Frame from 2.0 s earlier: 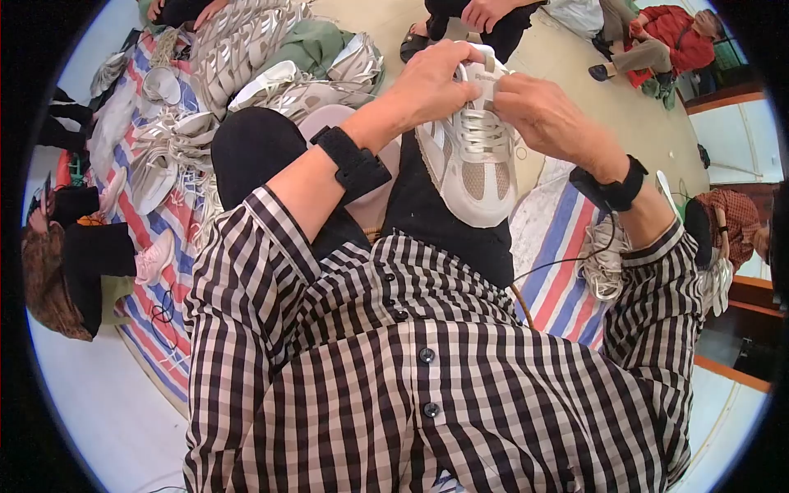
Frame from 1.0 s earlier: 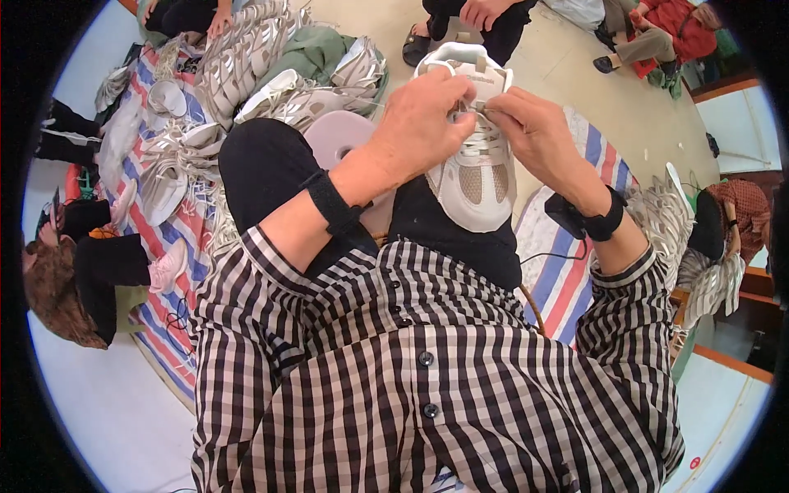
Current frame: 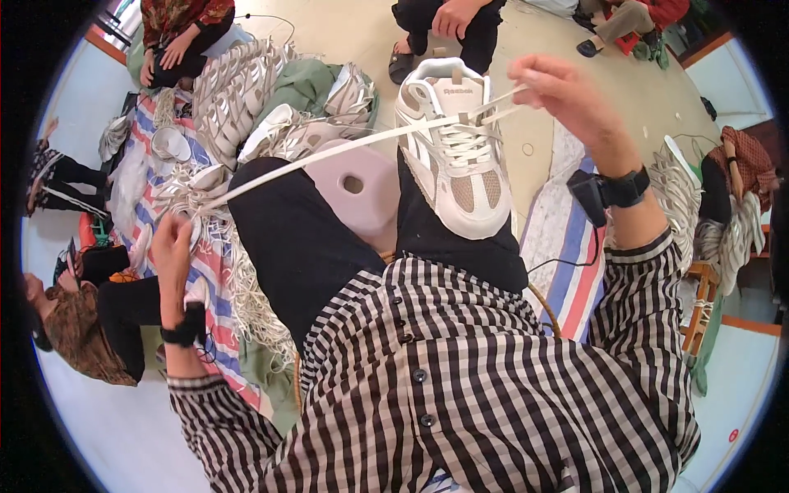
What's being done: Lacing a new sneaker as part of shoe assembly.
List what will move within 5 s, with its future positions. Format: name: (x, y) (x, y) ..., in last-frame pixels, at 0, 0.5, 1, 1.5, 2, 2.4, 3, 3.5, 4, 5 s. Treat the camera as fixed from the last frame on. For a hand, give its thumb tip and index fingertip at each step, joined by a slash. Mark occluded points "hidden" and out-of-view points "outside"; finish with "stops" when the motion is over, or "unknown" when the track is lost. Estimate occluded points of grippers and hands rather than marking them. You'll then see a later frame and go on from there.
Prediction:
white and beige sneaker: (459, 150) (459, 150) (459, 150) (441, 151) (432, 159) (427, 159) (420, 157) (419, 151) (413, 151) (401, 151)
flat white shoelace: (444, 126) (444, 127) (446, 132) (441, 146) (436, 163) (430, 164) (423, 160) (421, 158) (413, 145) (411, 145)
left hand: (188, 222)/(186, 230) (149, 269)/(150, 275) (161, 232)/(159, 230) (372, 162)/(391, 119) (388, 166)/(410, 131) (378, 171)/(390, 131) (382, 172)/(382, 151) (394, 173)/(389, 180) (336, 126)/(344, 137) (309, 184)/(315, 166)
right hand: (523, 69)/(505, 72) (486, 90)/(480, 89) (493, 142)/(493, 129) (491, 113)/(471, 108) (491, 143)/(468, 142) (474, 161)/(462, 154) (454, 153)/(453, 148) (448, 137)/(451, 138) (430, 122)/(441, 124) (490, 155)/(490, 149)

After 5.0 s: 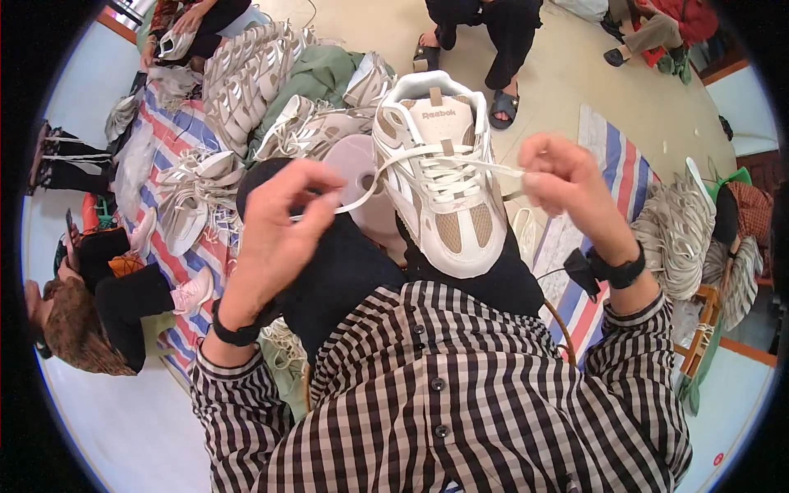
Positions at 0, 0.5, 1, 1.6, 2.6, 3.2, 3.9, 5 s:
flat white shoelace: (446, 164) (462, 175) (439, 306) (426, 160) (442, 166) (442, 168) (441, 171) (443, 146)
left hand: (331, 197)/(339, 179) (428, 183)/(435, 169) (244, 339)/(254, 312) (441, 213)/(462, 182) (413, 147)/(408, 143) (421, 144)/(417, 143) (420, 153)/(419, 144) (419, 163)/(422, 158)

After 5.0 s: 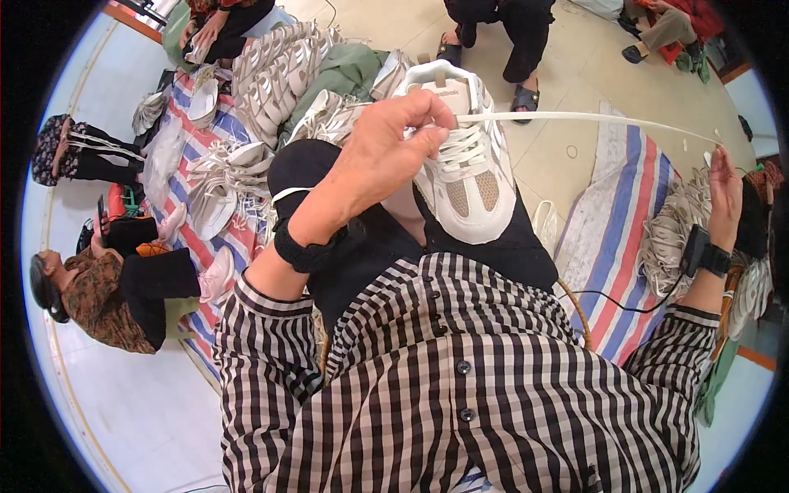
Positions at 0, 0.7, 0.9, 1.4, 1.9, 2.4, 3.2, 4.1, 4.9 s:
left hand: (442, 135)/(445, 131) (391, 166)/(390, 145) (400, 160)/(398, 147) (421, 170)/(416, 160) (372, 154)/(383, 147) (287, 182)/(292, 173) (223, 272)/(225, 276) (369, 115)/(375, 112) (418, 126)/(417, 121)
right hand: (724, 163)/(720, 147) (635, 140)/(632, 125) (535, 155)/(525, 131) (521, 146)/(519, 144) (587, 138)/(581, 125) (609, 134)/(607, 132) (668, 238)/(669, 231) (498, 110)/(491, 104) (501, 122)/(498, 114)

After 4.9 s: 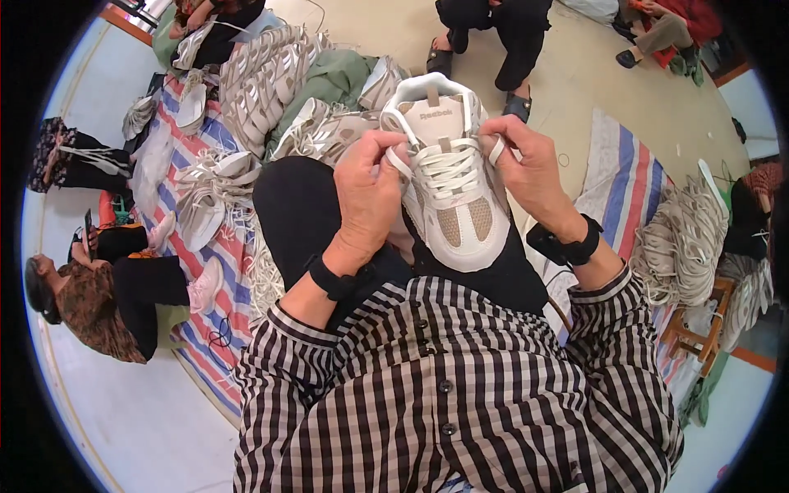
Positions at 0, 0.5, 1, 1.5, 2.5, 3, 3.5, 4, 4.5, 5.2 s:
white and beige sneaker: (448, 173) (449, 172) (449, 176) (429, 170) (464, 179) (464, 174) (448, 182) (435, 171) stops
flat white shoelace: (446, 164) (450, 162) (451, 167) (431, 157) (462, 169) (461, 164) (436, 170) (425, 171) (412, 169) (384, 164)
left hand: (400, 147)/(399, 141) (400, 147)/(399, 143) (403, 154)/(406, 142) (371, 138)/(386, 107) (435, 145)/(438, 138) (451, 138)/(452, 135) (406, 145)/(410, 137) (504, 206)/(499, 212) (499, 222)/(493, 233) (694, 229)/(684, 215)
right hand: (486, 140)/(483, 131) (484, 134)/(484, 123) (481, 135)/(485, 128) (509, 101)/(495, 86) (497, 135)/(494, 133) (475, 128)/(470, 128) (425, 112)/(442, 122) (412, 126)/(422, 129) (117, 312)/(132, 275) (471, 167)/(468, 153)

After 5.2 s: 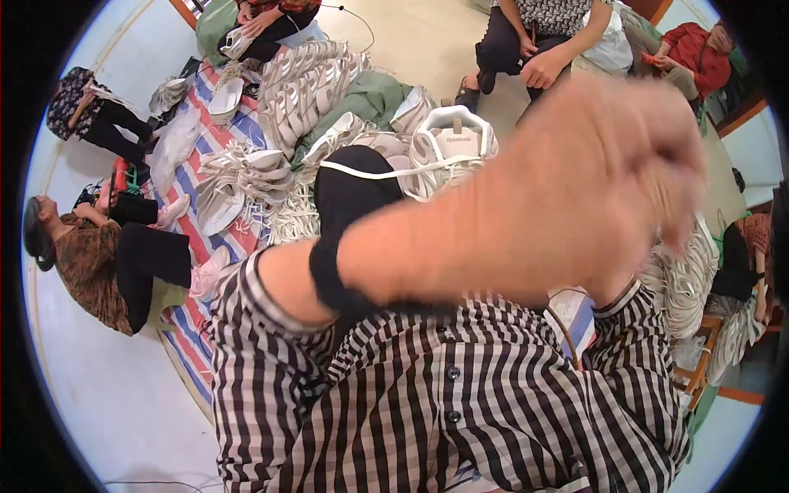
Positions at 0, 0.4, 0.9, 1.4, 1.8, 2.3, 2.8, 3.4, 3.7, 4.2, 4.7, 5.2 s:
white and beige sneaker: (452, 160) (452, 160) (452, 160) (452, 160) (473, 186) (468, 184) (466, 192) (466, 198) (476, 192) stops
flat white shoelace: (438, 166) (461, 174) (462, 167) (456, 165) (467, 165) (464, 169) (457, 172) (437, 175) (443, 168) (446, 166) (446, 168) (479, 167)
left hand: (649, 190)/(643, 184) (413, 161)/(412, 151) (394, 175)/(395, 179) (337, 184)/(334, 193) (255, 191)/(253, 198) (436, 194)/(430, 179) (422, 175)/(423, 173) (380, 197)/(389, 194) (392, 193)/(398, 187) (410, 178)/(417, 159) (396, 178)/(401, 166) (360, 203)/(359, 192)
right hand: (493, 187)/(492, 175) (508, 192)/(505, 177) (518, 144)/(519, 141) (511, 144)/(503, 160) (501, 161)/(507, 165) (503, 146)/(502, 139) (463, 152)/(462, 141) (445, 162)/(453, 151) (491, 120)/(488, 110) (618, 61)/(604, 49) (547, 138)/(540, 121) (526, 168)/(523, 164)

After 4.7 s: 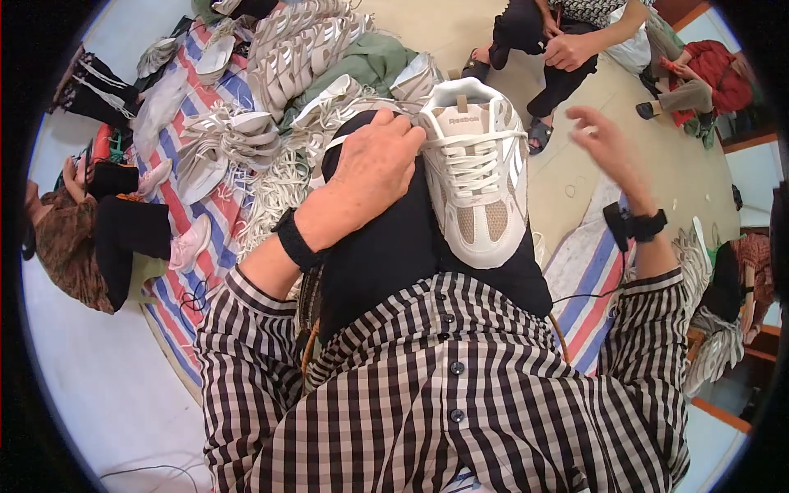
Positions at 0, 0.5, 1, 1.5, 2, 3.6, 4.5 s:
flat white shoelace: (471, 152) (505, 155) (513, 150) (519, 156) (506, 160) (527, 160) (521, 165)
left hand: (410, 155)/(418, 141) (363, 181)/(363, 167) (300, 146)/(305, 124) (279, 151)/(285, 134) (249, 162)/(250, 157) (448, 112)/(453, 108) (477, 140)/(476, 137)
right hand: (579, 134)/(575, 115) (550, 162)/(547, 155) (551, 170)/(548, 153) (622, 193)/(623, 196) (627, 238)/(631, 241) (562, 135)/(564, 141) (558, 156)/(561, 164)

